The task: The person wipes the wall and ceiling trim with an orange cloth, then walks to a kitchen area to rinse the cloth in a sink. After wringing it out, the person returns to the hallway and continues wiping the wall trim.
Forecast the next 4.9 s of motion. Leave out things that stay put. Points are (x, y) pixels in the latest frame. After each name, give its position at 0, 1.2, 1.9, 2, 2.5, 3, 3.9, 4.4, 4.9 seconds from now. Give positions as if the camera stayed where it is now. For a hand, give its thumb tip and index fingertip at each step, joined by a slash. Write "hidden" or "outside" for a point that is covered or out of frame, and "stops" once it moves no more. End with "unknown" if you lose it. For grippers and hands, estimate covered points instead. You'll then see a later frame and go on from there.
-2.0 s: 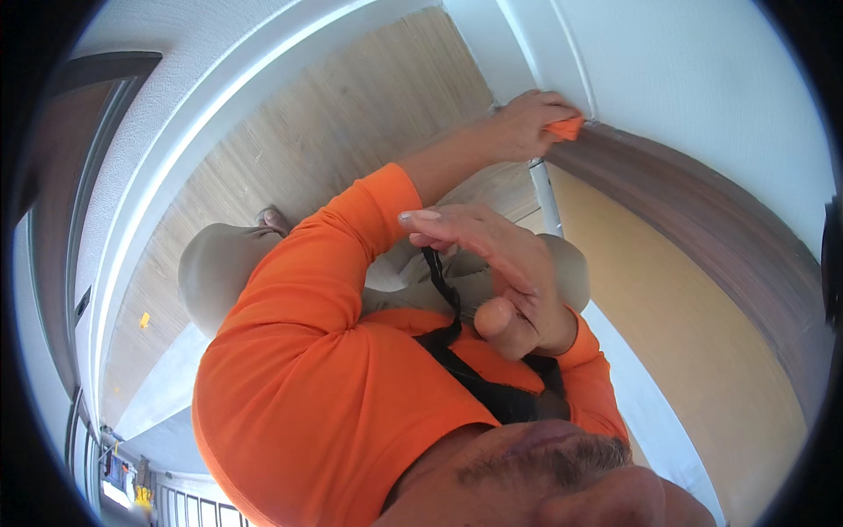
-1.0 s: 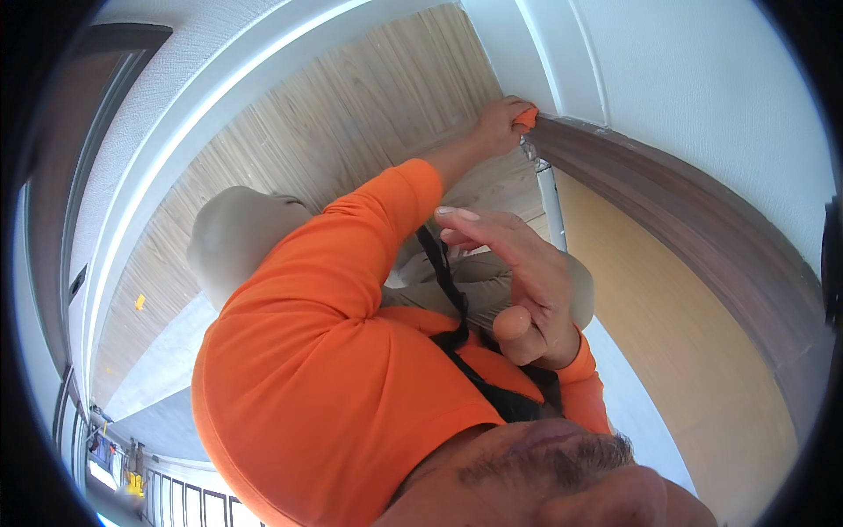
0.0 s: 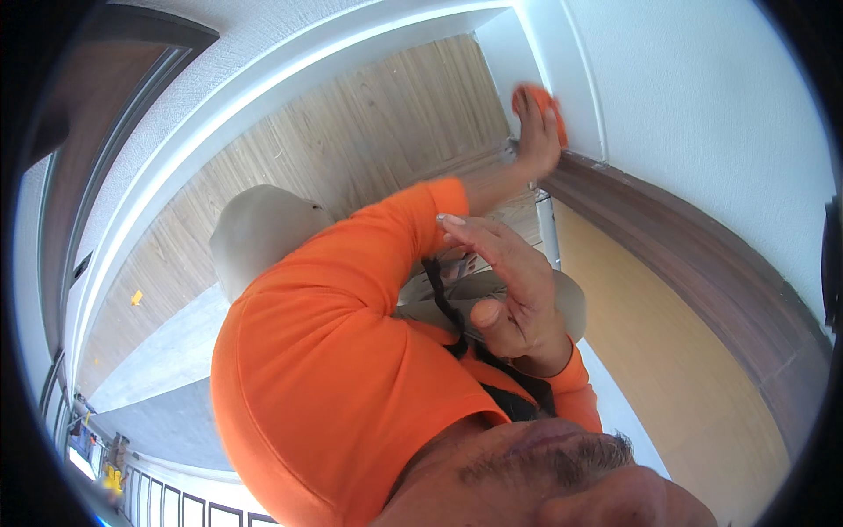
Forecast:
orange cloth: (539, 111) (546, 117) (497, 86) (505, 55) (520, 42) (515, 21) (455, 22) (502, 9) (451, 41)
left hand: (546, 103)/(521, 83) (546, 118)/(528, 97) (506, 68)/(510, 68) (511, 54)/(515, 54) (532, 49)/(504, 32) (518, 23)/(511, 18) outside/(469, 11) (416, 229)/(421, 177) (409, 243)/(432, 182)
right hand: (468, 319)/(455, 224) (418, 326)/(423, 230) (442, 316)/(452, 233) (453, 328)/(466, 248) (442, 326)/(450, 245) (438, 308)/(446, 238) (446, 15)/outside (508, 5)/(507, 5) (483, 20)/(473, 24)

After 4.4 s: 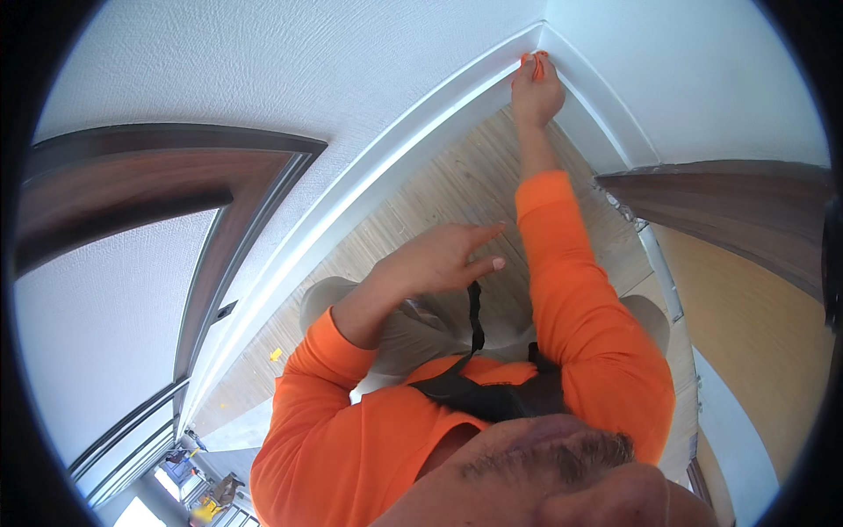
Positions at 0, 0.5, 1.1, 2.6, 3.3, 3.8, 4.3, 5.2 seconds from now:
orange cloth: (535, 65) (513, 107) (534, 61) (426, 132) (518, 90) (410, 169) (425, 156) (448, 147)
left hand: (508, 265)/(509, 225) (498, 273)/(510, 223) (480, 267)/(486, 223) (512, 261)/(517, 219) (485, 257)/(487, 219) (510, 274)/(516, 235) (497, 278)/(502, 238) (481, 289)/(487, 243)
right hand: (536, 59)/(538, 59) (528, 80)/(524, 86) (527, 66)/(532, 59) (432, 123)/(451, 104) (523, 83)/(519, 83) (428, 151)/(433, 152) (440, 144)/(445, 142) (454, 137)/(443, 131)

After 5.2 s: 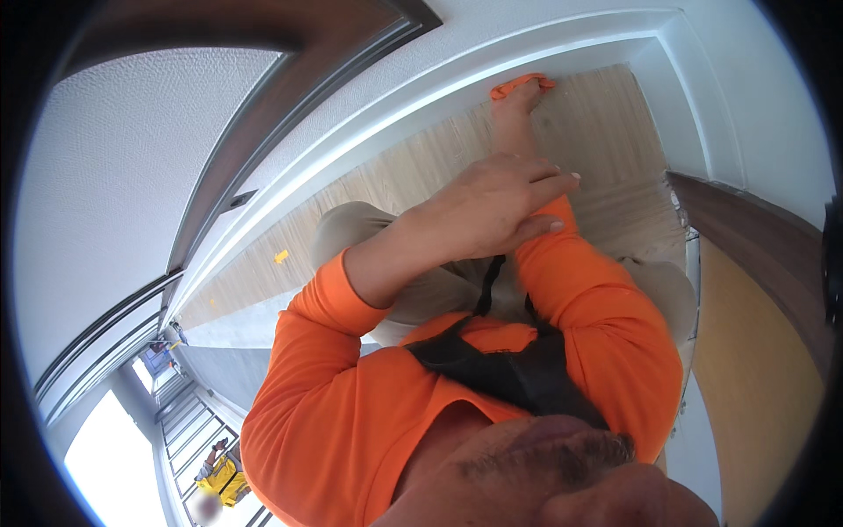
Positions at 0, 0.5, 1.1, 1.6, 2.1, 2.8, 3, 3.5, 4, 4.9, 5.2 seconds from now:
orange cloth: (522, 86) (555, 72) (597, 57) (631, 37) (626, 17) (649, 14) (557, 28) (410, 100) (441, 88) (412, 100) (402, 104)
left hand: (558, 232)/(577, 186) (550, 231)/(570, 187) (562, 224)/(581, 180) (566, 275)/(577, 199) (565, 237)/(571, 188) (554, 228)/(561, 182) (553, 213)/(558, 169) (485, 230)/(500, 193) (322, 240)/(356, 228) (327, 269)/(347, 247) (366, 271)/(386, 255)
right hand: (532, 78)/(521, 69) (545, 81)/(530, 71) (585, 66)/(597, 71) (591, 34)/(625, 32) (601, 12)/(627, 13) (622, 9)/(635, 6) (564, 15)/(596, 11) (398, 91)/(448, 75) (437, 82)/(469, 68) (528, 44)/(543, 29) (388, 101)/(419, 84)

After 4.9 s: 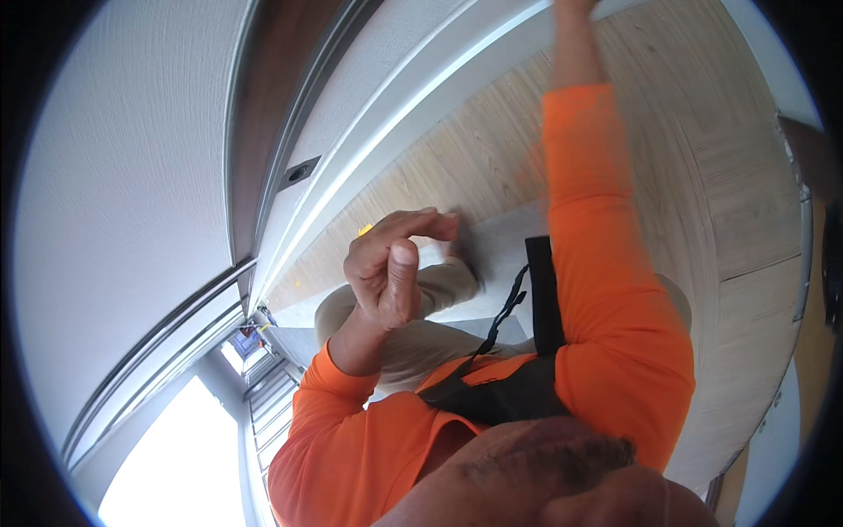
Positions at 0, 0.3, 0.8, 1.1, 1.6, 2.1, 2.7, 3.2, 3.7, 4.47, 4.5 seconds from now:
orange cloth: (495, 24) (484, 30) (565, 22) (422, 130) (430, 110) (572, 32) outside (465, 105) (368, 171) (461, 59) (483, 40)
left hand: (414, 242)/(441, 209) (472, 242)/(499, 218) (319, 259)/(348, 251) (319, 221)/(351, 214) (403, 206)/(432, 205) (399, 209)/(425, 204) (374, 224)/(394, 213) (322, 247)/(337, 229) (314, 273)/(332, 260) (326, 287)/(343, 271) (323, 287)/(340, 271)
right hand: outside (464, 28)/(499, 4) (565, 2)/outside (435, 106)/(460, 94) (430, 94)/(461, 75) (566, 26)/(589, 20) outside (455, 97)/(485, 85) (377, 156)/(407, 134) (441, 55)/(486, 32) (453, 43)/(497, 23)

